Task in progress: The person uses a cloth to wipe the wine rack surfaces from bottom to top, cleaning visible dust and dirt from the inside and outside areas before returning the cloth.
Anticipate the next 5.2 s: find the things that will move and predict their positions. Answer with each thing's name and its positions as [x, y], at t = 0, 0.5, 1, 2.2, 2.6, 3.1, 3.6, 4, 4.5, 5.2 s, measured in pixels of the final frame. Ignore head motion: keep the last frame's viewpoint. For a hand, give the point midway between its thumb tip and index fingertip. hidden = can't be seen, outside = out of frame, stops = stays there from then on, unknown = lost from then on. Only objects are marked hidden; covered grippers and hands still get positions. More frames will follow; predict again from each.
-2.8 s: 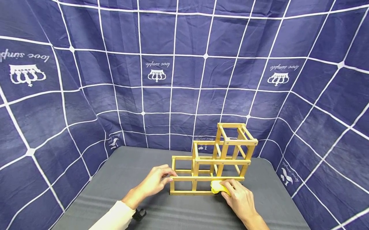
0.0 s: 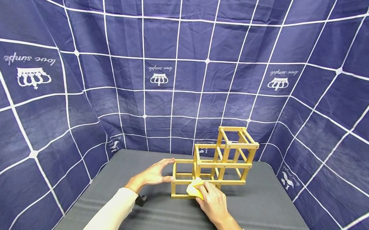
yellow and black cloth: [195, 188] [225, 187] [248, 185] [201, 176] [199, 182] [201, 177] [223, 176] [221, 181] [237, 178] [254, 177]
right hand: [195, 196] [226, 194] [250, 193] [200, 181] [197, 186] [201, 181] [222, 180] [220, 186] [240, 181] [254, 174]

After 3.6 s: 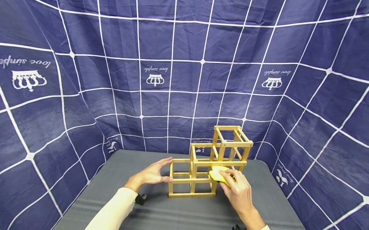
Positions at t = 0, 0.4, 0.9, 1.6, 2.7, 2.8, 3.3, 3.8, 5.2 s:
yellow and black cloth: [219, 174] [217, 180] [233, 177] [249, 175] [245, 177] [247, 177] [237, 171] [211, 166] [244, 169]
right hand: [218, 178] [216, 184] [235, 179] [250, 172] [246, 174] [249, 175] [241, 174] [211, 170] [247, 172]

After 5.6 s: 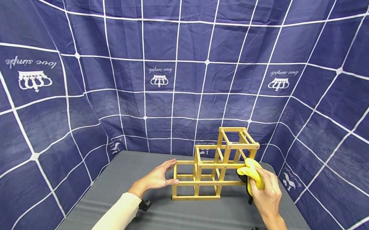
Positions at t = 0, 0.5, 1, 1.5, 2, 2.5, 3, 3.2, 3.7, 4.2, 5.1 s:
yellow and black cloth: [251, 174] [234, 167] [226, 169] [223, 166] [218, 164] [219, 166] [235, 171] [252, 173] [257, 164] [250, 163] [260, 152]
right hand: [255, 175] [239, 158] [229, 161] [231, 158] [227, 157] [228, 159] [248, 165] [264, 169] [266, 156] [256, 155] [267, 150]

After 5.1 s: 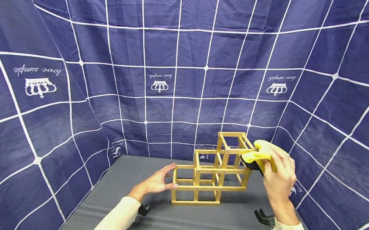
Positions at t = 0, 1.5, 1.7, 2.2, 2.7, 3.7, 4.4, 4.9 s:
yellow and black cloth: [258, 156] [260, 163] [266, 170] [267, 180] [262, 185] [249, 188] [246, 191] [243, 192]
wooden wine rack: [219, 170] [219, 170] [219, 170] [219, 170] [213, 168] [203, 164] stops
left hand: [174, 178] [175, 177] [179, 173] [203, 171] [190, 163] [208, 170] [217, 176] [199, 177]
right hand: [265, 154] [271, 157] [278, 163] [278, 173] [270, 179] [256, 182] [253, 185] [247, 188]

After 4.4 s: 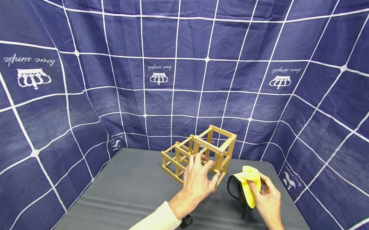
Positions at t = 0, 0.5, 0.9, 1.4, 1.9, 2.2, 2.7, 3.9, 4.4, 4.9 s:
yellow and black cloth: [246, 187] [242, 187] [230, 186] [199, 191] [194, 192] [204, 189] [196, 193] [211, 195] [214, 189] [209, 193]
left hand: [216, 171] [198, 172] [187, 170] [187, 170] [189, 169] [190, 169] [188, 167] [188, 168] [190, 168] [188, 149]
right hand: [252, 180] [247, 183] [233, 186] [199, 187] [194, 189] [205, 191] [196, 190] [213, 189] [219, 181] [211, 189]

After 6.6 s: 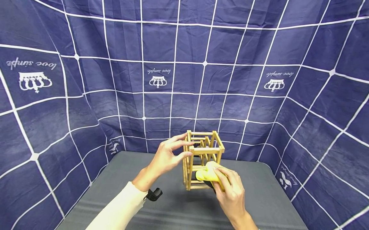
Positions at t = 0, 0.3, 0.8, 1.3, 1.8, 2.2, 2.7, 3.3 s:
yellow and black cloth: [209, 174] [207, 171] [205, 170] [202, 170] [194, 177] [195, 172] [215, 174] [218, 166]
right hand: [212, 176] [204, 174] [204, 174] [202, 165] [193, 169] [193, 164] [219, 166] [223, 157]

